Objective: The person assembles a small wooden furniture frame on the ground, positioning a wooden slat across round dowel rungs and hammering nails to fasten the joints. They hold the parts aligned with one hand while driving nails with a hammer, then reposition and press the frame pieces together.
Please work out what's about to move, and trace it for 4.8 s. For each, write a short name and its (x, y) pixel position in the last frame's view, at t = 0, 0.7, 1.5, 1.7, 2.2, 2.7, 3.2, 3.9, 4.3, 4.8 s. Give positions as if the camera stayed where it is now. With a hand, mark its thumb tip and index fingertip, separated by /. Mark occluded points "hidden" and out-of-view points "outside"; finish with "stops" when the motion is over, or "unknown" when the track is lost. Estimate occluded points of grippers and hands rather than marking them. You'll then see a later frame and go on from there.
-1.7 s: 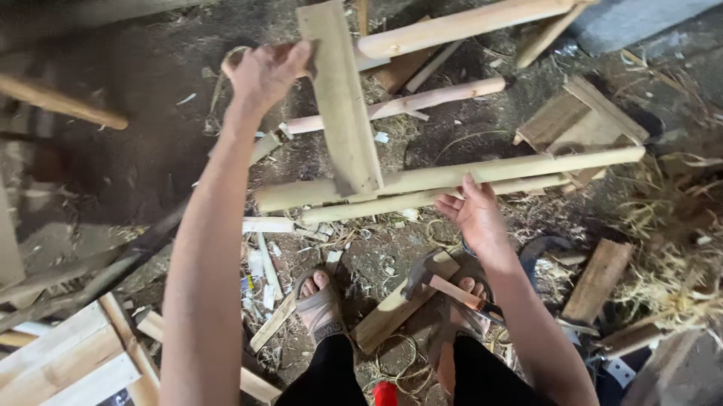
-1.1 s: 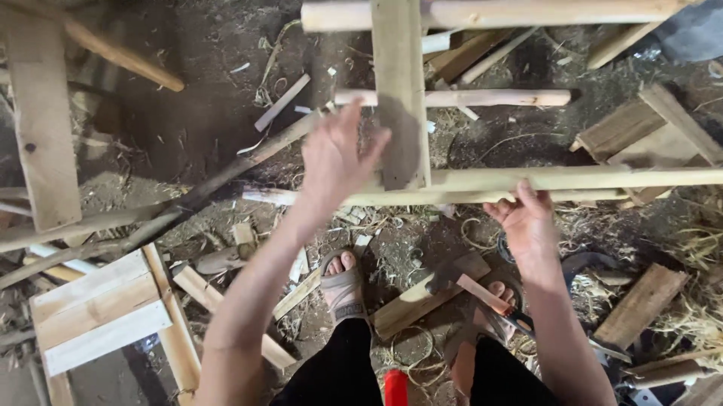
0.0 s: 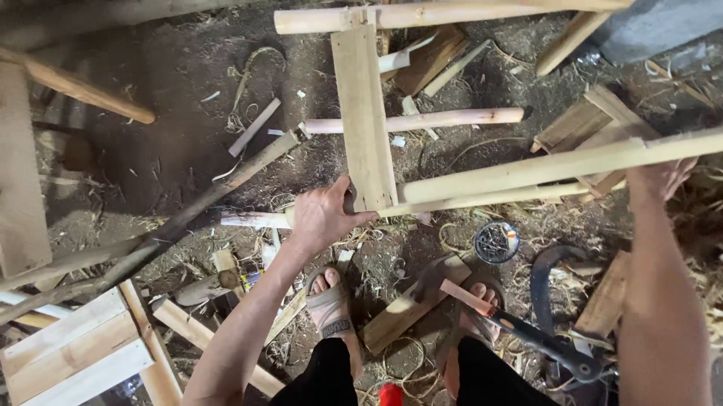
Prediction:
long-pole wooden frame with flat slat: (371, 167) (370, 170) (374, 172) (374, 172) (376, 175) (380, 175) stops
short pinkish two-dowel frame: (424, 14) (424, 14) (424, 14) (424, 14) (424, 14) (424, 14) (424, 14) (424, 14) (379, 8) (389, 38)
small wooden stand of nailed boards: (593, 133) (600, 161) (597, 159) (603, 162) (602, 169) stops
left hand: (374, 212)/(345, 198) (375, 215)/(346, 202) (378, 221)/(345, 194) (381, 223)/(348, 203) (379, 221)/(348, 201) (377, 218)/(351, 204) (371, 229)/(350, 202) (321, 85)/(308, 43) (344, 45)/outside (337, 117)/(335, 83)
right hand: (634, 136)/(648, 148) (606, 177)/(642, 189) (613, 187)/(664, 175) (617, 192)/(689, 175) (662, 227)/outside (483, 157)/(488, 123) (390, 178)/(403, 180) (388, 184)/(401, 184) (396, 183)/(410, 184) (385, 187)/(399, 180)

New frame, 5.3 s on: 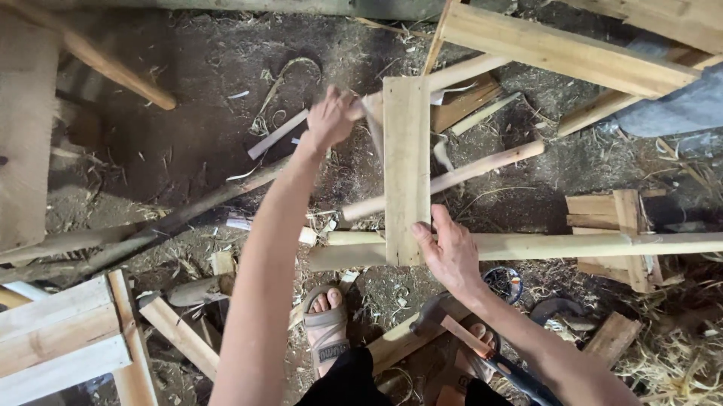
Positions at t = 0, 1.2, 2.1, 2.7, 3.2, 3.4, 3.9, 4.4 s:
short pinkish two-dowel frame: (450, 77) (472, 99) (478, 97) stops
left hand: (343, 116)/(350, 100) (362, 93)/(380, 82) (357, 101)/(379, 72) (375, 95)/(393, 69) (371, 93)/(383, 77) (367, 97)/(382, 84) (373, 94)/(382, 71) (376, 101)/(384, 72)
right hand: (411, 224)/(422, 221) (417, 225)/(431, 221) (413, 220)/(426, 212) (416, 221)/(430, 218) (416, 220)/(427, 217) (413, 221)/(423, 215) (414, 221)/(425, 207) (410, 220)/(416, 207)

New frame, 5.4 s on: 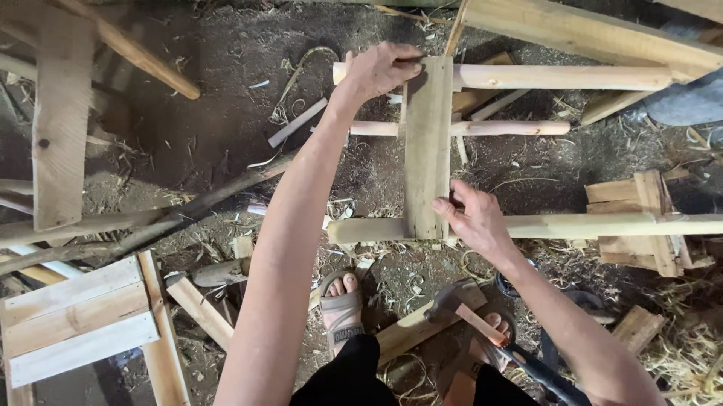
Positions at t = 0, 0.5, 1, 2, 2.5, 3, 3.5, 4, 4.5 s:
short pinkish two-dowel frame: (497, 77) (500, 75) (496, 76) (499, 77) (498, 74) (501, 74) (503, 75) (510, 77) (518, 73)
left hand: (421, 70)/(423, 55) (423, 66)/(425, 51) (421, 71)/(420, 54) (421, 74)/(421, 58) (422, 70)/(421, 55) (421, 71)/(425, 56) (416, 61)/(423, 56) (382, 29)/(383, 26) (432, 75)/(421, 57)
right hand: (436, 202)/(451, 181) (427, 260)/(435, 251) (415, 229)/(425, 211) (428, 247)/(432, 215) (429, 296)/(414, 286) (453, 76)/(465, 31) (441, 78)/(446, 53) stops

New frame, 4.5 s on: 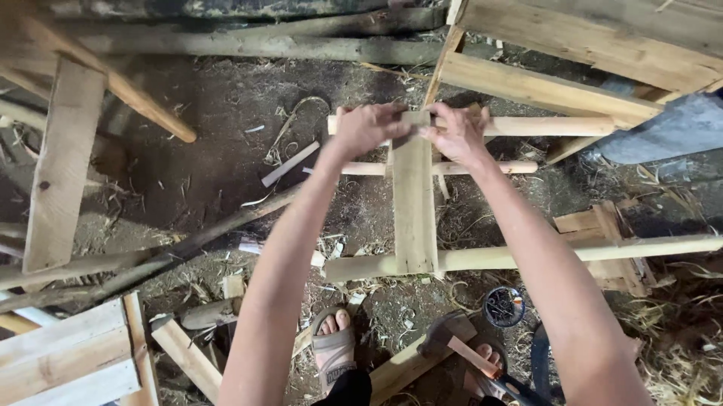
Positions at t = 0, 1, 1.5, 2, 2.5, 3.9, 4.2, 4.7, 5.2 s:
short pinkish two-dowel frame: (488, 126) (468, 129) (468, 128) (471, 123) (474, 119) (470, 120) stops
left hand: (416, 128)/(405, 113) (407, 134)/(396, 110) (404, 131)/(402, 113) (386, 128)/(399, 115) (389, 124)/(400, 113) (391, 132)/(403, 109) (396, 103)/(404, 119) (409, 115)/(405, 112) (407, 115)/(414, 106)
right hand: (421, 130)/(424, 111) (627, 120)/(621, 119) (425, 137)/(433, 146) (405, 143)/(422, 137) (411, 147)/(419, 138) (421, 144)/(419, 135) (419, 144)/(419, 132) stops

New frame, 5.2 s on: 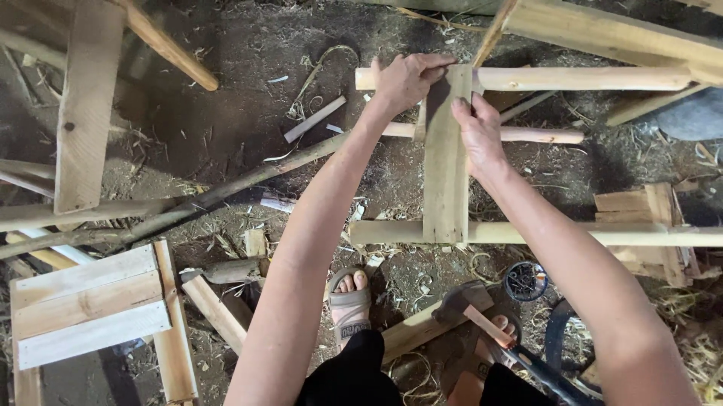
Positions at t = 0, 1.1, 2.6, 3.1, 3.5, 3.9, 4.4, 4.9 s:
right hand: (450, 104)/(451, 93) (461, 105)/(474, 97) (539, 286)/(541, 284) (548, 291)/(541, 290) (542, 285)/(538, 289) stops

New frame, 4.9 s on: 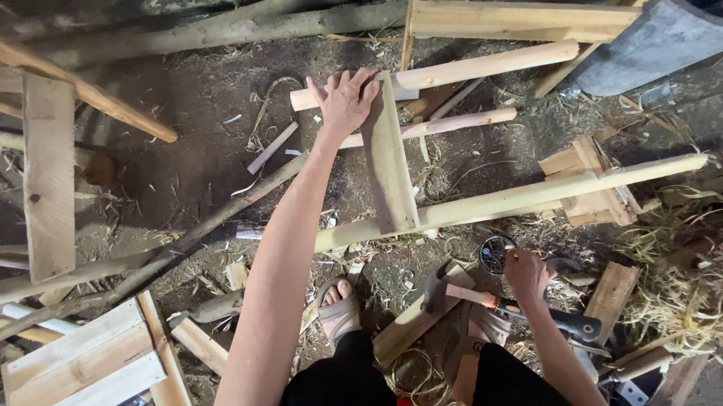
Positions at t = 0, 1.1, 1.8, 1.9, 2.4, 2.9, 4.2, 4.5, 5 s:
small metal nail: (506, 250) (505, 233) (500, 241) (502, 244) (502, 246) (508, 250) hidden hidden hidden
right hand: (514, 253)/(508, 257) (526, 240)/(529, 228) (511, 256)/(516, 238) (512, 259)/(518, 241) (510, 259)/(512, 245) (516, 250)/(516, 253) (502, 264)/(512, 252) stops

